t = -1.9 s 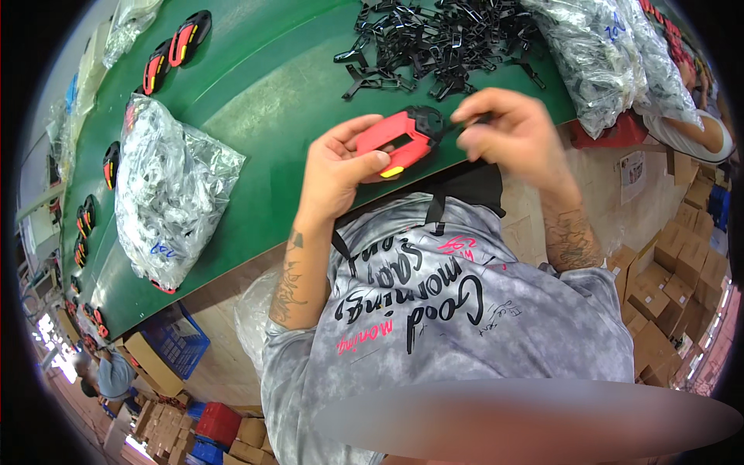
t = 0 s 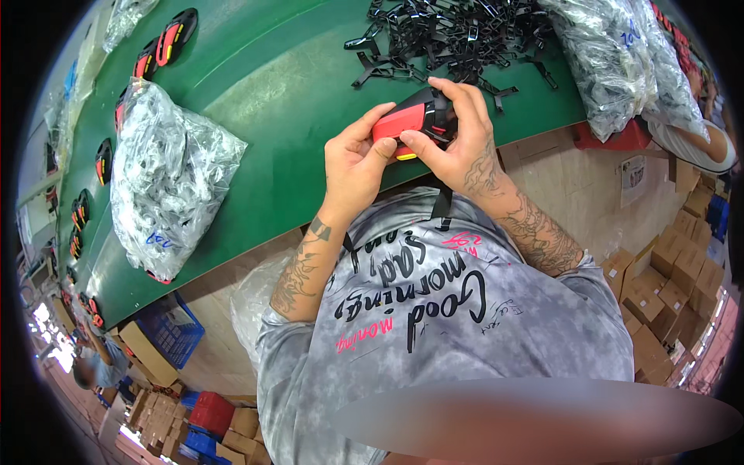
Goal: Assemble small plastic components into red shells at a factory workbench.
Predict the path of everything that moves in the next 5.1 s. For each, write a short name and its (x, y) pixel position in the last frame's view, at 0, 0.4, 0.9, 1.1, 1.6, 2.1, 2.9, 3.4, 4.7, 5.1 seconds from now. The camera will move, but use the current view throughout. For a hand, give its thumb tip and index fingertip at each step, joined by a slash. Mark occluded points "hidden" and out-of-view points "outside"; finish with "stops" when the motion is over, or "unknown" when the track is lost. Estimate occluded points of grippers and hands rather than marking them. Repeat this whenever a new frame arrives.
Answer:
red and black plastic shell: (413, 122) (414, 123) (415, 122) (417, 125) (280, 73) (212, 8) stops
red and black plastic shell: hidden hidden hidden hidden outside outside (451, 110) (446, 110) (426, 100) (431, 113)
small black plastic clip: (418, 135) (414, 133) (406, 126) (408, 135) (263, 83) hidden hidden hidden hidden hidden
small black plastic clip: hidden hidden hidden hidden hidden hidden (503, 77) (450, 113) (424, 114) (426, 128)
left hand: (397, 136)/(392, 104) (397, 134)/(389, 103) (388, 141)/(386, 95) (402, 160)/(389, 97) (297, 83)/(255, 60) outside (421, 124)/(420, 84) (421, 122)/(424, 85) (402, 114)/(397, 79) (431, 143)/(422, 87)
right hand: (408, 136)/(436, 77) (404, 133)/(424, 84) (431, 111)/(430, 75) (427, 98)/(430, 83) (484, 114)/(493, 88) (498, 89)/(507, 78) (506, 84)/(508, 69) (478, 105)/(476, 92) (417, 108)/(447, 62) (440, 105)/(449, 79)

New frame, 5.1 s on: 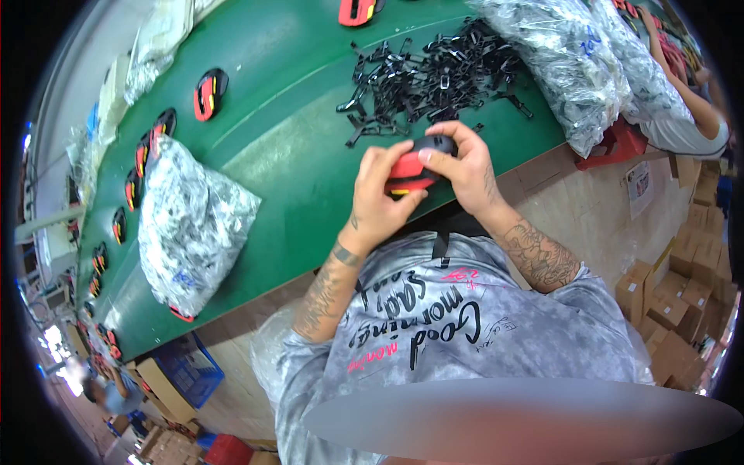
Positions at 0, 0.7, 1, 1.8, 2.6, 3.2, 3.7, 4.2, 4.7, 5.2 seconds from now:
red and black plastic shell: (418, 165) (225, 81) stops
red and black plastic shell: (358, 10) (348, 3) (358, 4) (413, 155) (395, 170) (385, 167) (383, 163) (385, 163) (389, 167) (393, 162)
small black plastic clip: hidden (452, 133) (452, 133) (416, 164) (393, 169) hidden hidden hidden hidden hidden
left hand: (419, 193)/(403, 144) (353, 9)/(313, 11) (357, 29)/(341, 15) (399, 175)/(398, 137) (386, 173)/(387, 142) (375, 170)/(378, 139) (375, 170)/(375, 138) (372, 173)/(372, 137) (371, 166)/(369, 135) (386, 177)/(379, 133)
right hand: (420, 159)/(427, 133) (474, 146)/(476, 129) (477, 161)/(471, 135) (444, 149)/(442, 152) (396, 168)/(418, 160) (383, 162)/(405, 152) (382, 162)/(403, 155) (377, 170)/(403, 119) (379, 177)/(408, 123) (403, 158)/(416, 156)

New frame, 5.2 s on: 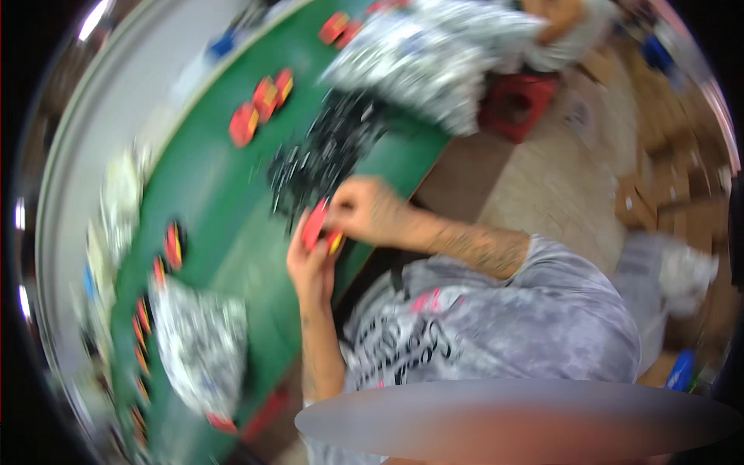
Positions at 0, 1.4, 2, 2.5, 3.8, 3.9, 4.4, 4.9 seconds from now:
red and black plastic shell: (322, 227) (298, 242) (186, 209) (169, 233) stops
red and black plastic shell: (243, 124) (243, 124) (243, 124) (199, 153) (330, 229) stops
left hand: (325, 240)/(310, 210) (342, 255)/(310, 221) (203, 204)/(182, 220) (199, 145)/(194, 151) (340, 242)/(326, 212) (338, 240)/(325, 211) (343, 243)/(324, 210) (335, 240)/(323, 215)
right hand: (327, 220)/(339, 213) (330, 235)/(326, 206) (371, 171)/(370, 156) (374, 187)/(371, 179) (345, 218)/(355, 209) (344, 220)/(354, 215) (339, 214)/(354, 214) (342, 232)/(341, 195)

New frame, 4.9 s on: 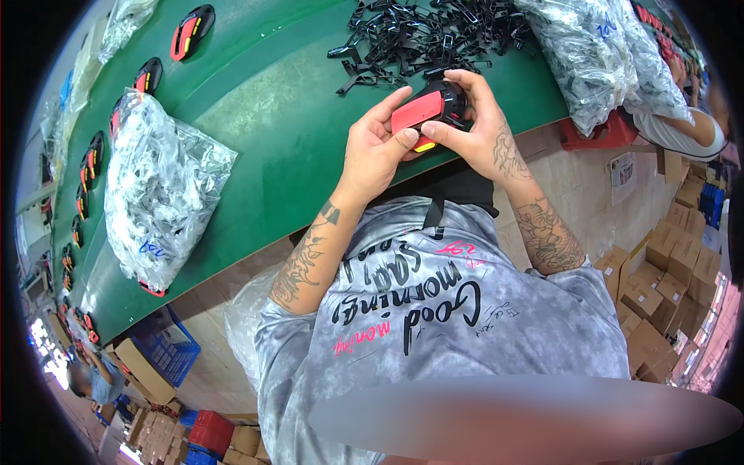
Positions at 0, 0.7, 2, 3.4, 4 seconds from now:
red and black plastic shell: (425, 113) (435, 137) (189, 38) stops
red and black plastic shell: hidden outside (415, 123) (420, 109) (420, 112)
small black plastic clip: (424, 126) (416, 151) hidden hidden hidden
small black plastic clip: hidden hidden (433, 64) (420, 116) (413, 121)
left hand: (415, 129)/(409, 94) (421, 164)/(412, 109) (412, 146)/(391, 100) (408, 129)/(401, 89) (403, 124)/(400, 91)
right hand: (428, 126)/(449, 88) (434, 117)/(436, 92) (443, 68)/(438, 53) (431, 109)/(452, 108) (426, 113)/(441, 75)

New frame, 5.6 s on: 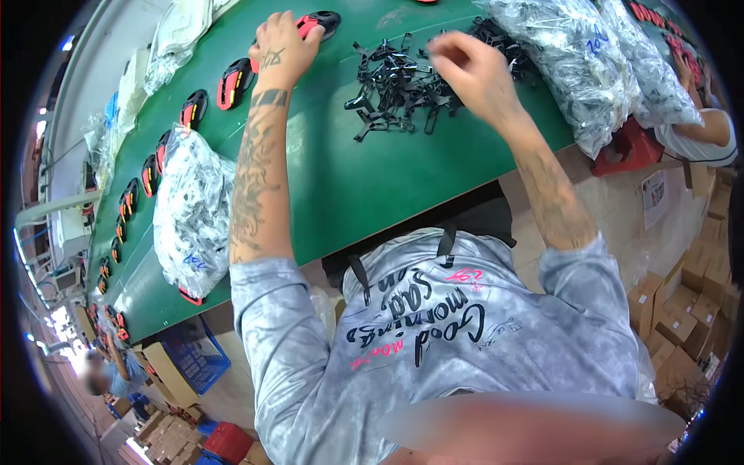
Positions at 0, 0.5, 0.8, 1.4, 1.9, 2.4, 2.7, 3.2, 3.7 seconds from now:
red and black plastic shell: (316, 26) (320, 19) (388, 169) (444, 167) (443, 162) (444, 161) (444, 161) (440, 159) (344, 70)
small black plastic clip: hidden (396, 48) (470, 22) (443, 176) (438, 174) (442, 175) (442, 175) (431, 171) hidden
left hand: (318, 22)/(289, 12) (324, 37)/(290, 18) (394, 203)/(377, 139) (438, 195)/(433, 144) (436, 188)/(432, 141) (437, 184)/(432, 140) (437, 184)/(432, 142) (438, 193)/(431, 140) (352, 95)/(323, 81)
right hand: (443, 69)/(440, 59) (407, 58)/(406, 42) (465, 41)/(468, 39) (458, 164)/(468, 164) (451, 164)/(466, 162) (451, 171)/(472, 167) (441, 175)/(460, 138) (448, 174)/(451, 125) (479, 115)/(483, 96)

